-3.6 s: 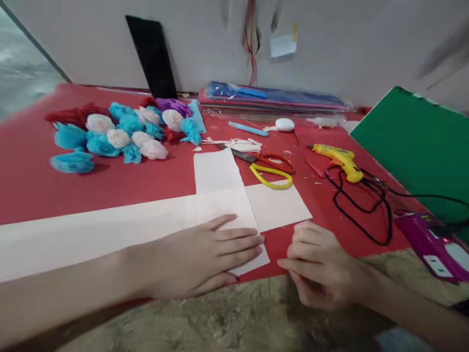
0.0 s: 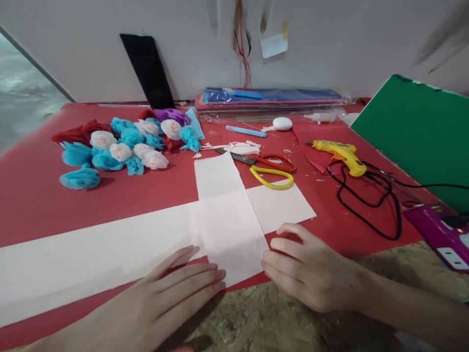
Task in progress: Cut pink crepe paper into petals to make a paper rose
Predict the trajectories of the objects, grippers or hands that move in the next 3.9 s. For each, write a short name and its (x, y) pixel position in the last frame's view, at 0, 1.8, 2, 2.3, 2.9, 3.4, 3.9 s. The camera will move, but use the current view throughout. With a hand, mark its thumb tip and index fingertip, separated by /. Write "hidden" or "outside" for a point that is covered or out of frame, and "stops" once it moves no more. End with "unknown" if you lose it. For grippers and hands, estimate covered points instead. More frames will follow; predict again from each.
pale pink crepe paper strip: (229, 215) (212, 230) (207, 249) (203, 249) (201, 243) stops
left hand: (191, 338)/(228, 292) (189, 194)/(204, 188) (195, 189)/(211, 186) (201, 188)/(213, 184) (201, 195)/(207, 181) (207, 211)/(216, 198) (206, 200)/(217, 196)
right hand: (274, 269)/(266, 271) (262, 288)/(240, 269) (239, 310)/(227, 296) unknown

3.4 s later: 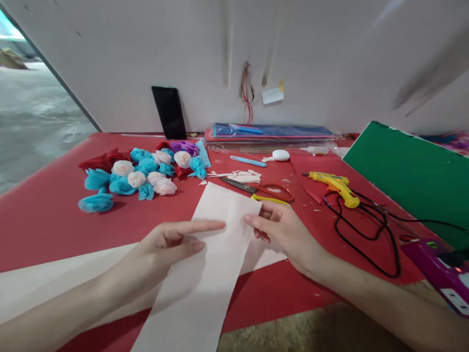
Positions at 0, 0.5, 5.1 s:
pale pink crepe paper strip: (203, 274) (202, 275) (183, 249)
scissors with yellow and red handles: (258, 193) (258, 193) (288, 204)
left hand: (211, 241)/(219, 228) (211, 230)/(221, 227) (205, 195)/(201, 201)
right hand: (241, 217)/(250, 225) (239, 222)/(248, 231) (282, 217)/(266, 212)

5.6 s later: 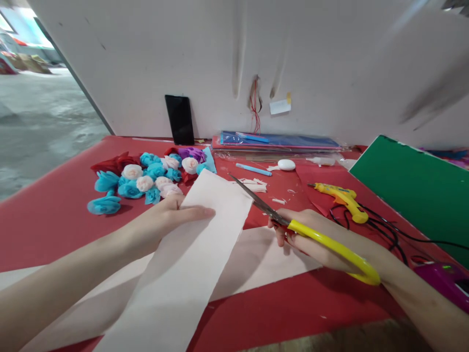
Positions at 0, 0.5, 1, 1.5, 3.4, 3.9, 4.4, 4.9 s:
right hand: (286, 239)/(274, 236) (289, 239)/(282, 243) (289, 239)/(277, 237) (285, 232)/(290, 243) (291, 242)/(288, 243) (285, 234)/(291, 249) (292, 242)/(283, 237) (292, 245)/(292, 245)

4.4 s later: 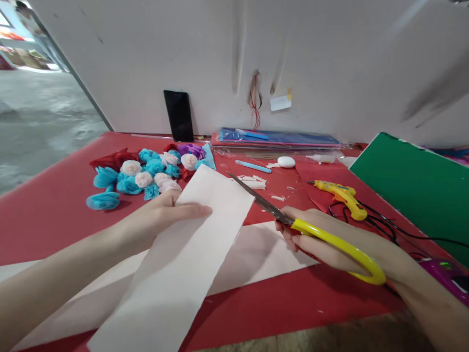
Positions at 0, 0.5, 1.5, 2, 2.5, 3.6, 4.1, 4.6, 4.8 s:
pale pink crepe paper strip: (183, 259) (186, 263) (184, 266) (185, 266) (186, 268) (192, 275) (192, 276) (188, 275) (187, 275)
scissors with yellow and red handles: (295, 225) (296, 226) (292, 226) (295, 228) (295, 228) (291, 231) (289, 232) stops
left hand: (215, 213)/(211, 222) (218, 218)/(213, 223) (218, 218)/(212, 226) (219, 220)/(211, 230) (221, 225)/(213, 232) (227, 234)/(215, 248) (227, 234)/(217, 247) (224, 231)/(213, 244) (224, 231)/(211, 245)
right hand: (290, 237)/(281, 233) (290, 240)/(291, 241) (282, 232)/(291, 241) (285, 238)/(286, 240) (286, 237)/(287, 242) (275, 236)/(287, 244) (270, 236)/(288, 245) (275, 243)/(285, 251) (276, 242)/(284, 250)

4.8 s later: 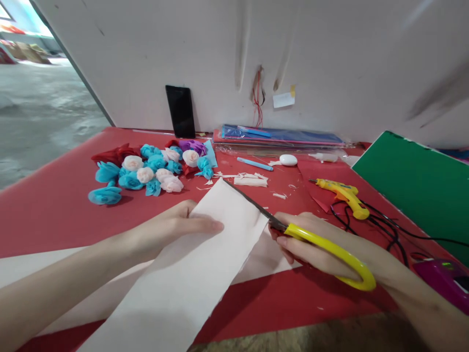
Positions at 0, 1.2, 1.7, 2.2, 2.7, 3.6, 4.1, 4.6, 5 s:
pale pink crepe paper strip: (189, 270) (188, 277) (190, 275) (192, 273) (198, 263) (200, 260) (196, 260) stops
scissors with yellow and red handles: (289, 231) (285, 230) (284, 230) (292, 211) (292, 202) (294, 209) (298, 213) stops
right hand: (278, 239)/(286, 248) (280, 241)/(279, 247) (268, 232)/(283, 245) (272, 217)/(278, 233) (274, 204)/(282, 218) (286, 216)/(281, 213) (288, 219)/(282, 220) (291, 222)/(293, 228) (287, 221)/(288, 225)

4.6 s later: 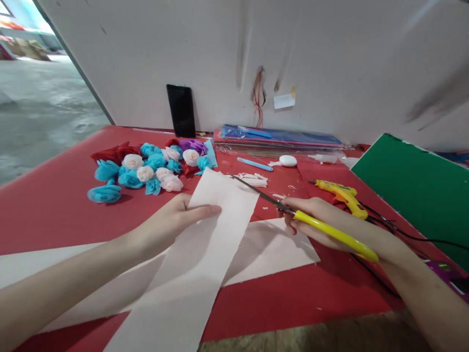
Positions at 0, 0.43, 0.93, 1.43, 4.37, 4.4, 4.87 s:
scissors with yellow and red handles: (299, 215) (298, 216) (298, 215) hidden (291, 222) (291, 222) (292, 217)
left hand: (226, 211)/(221, 221) (225, 211)/(221, 223) (226, 212)/(222, 222) (225, 211)/(222, 221) (228, 223)/(215, 233) (228, 223)/(215, 233) (229, 221)/(220, 230)

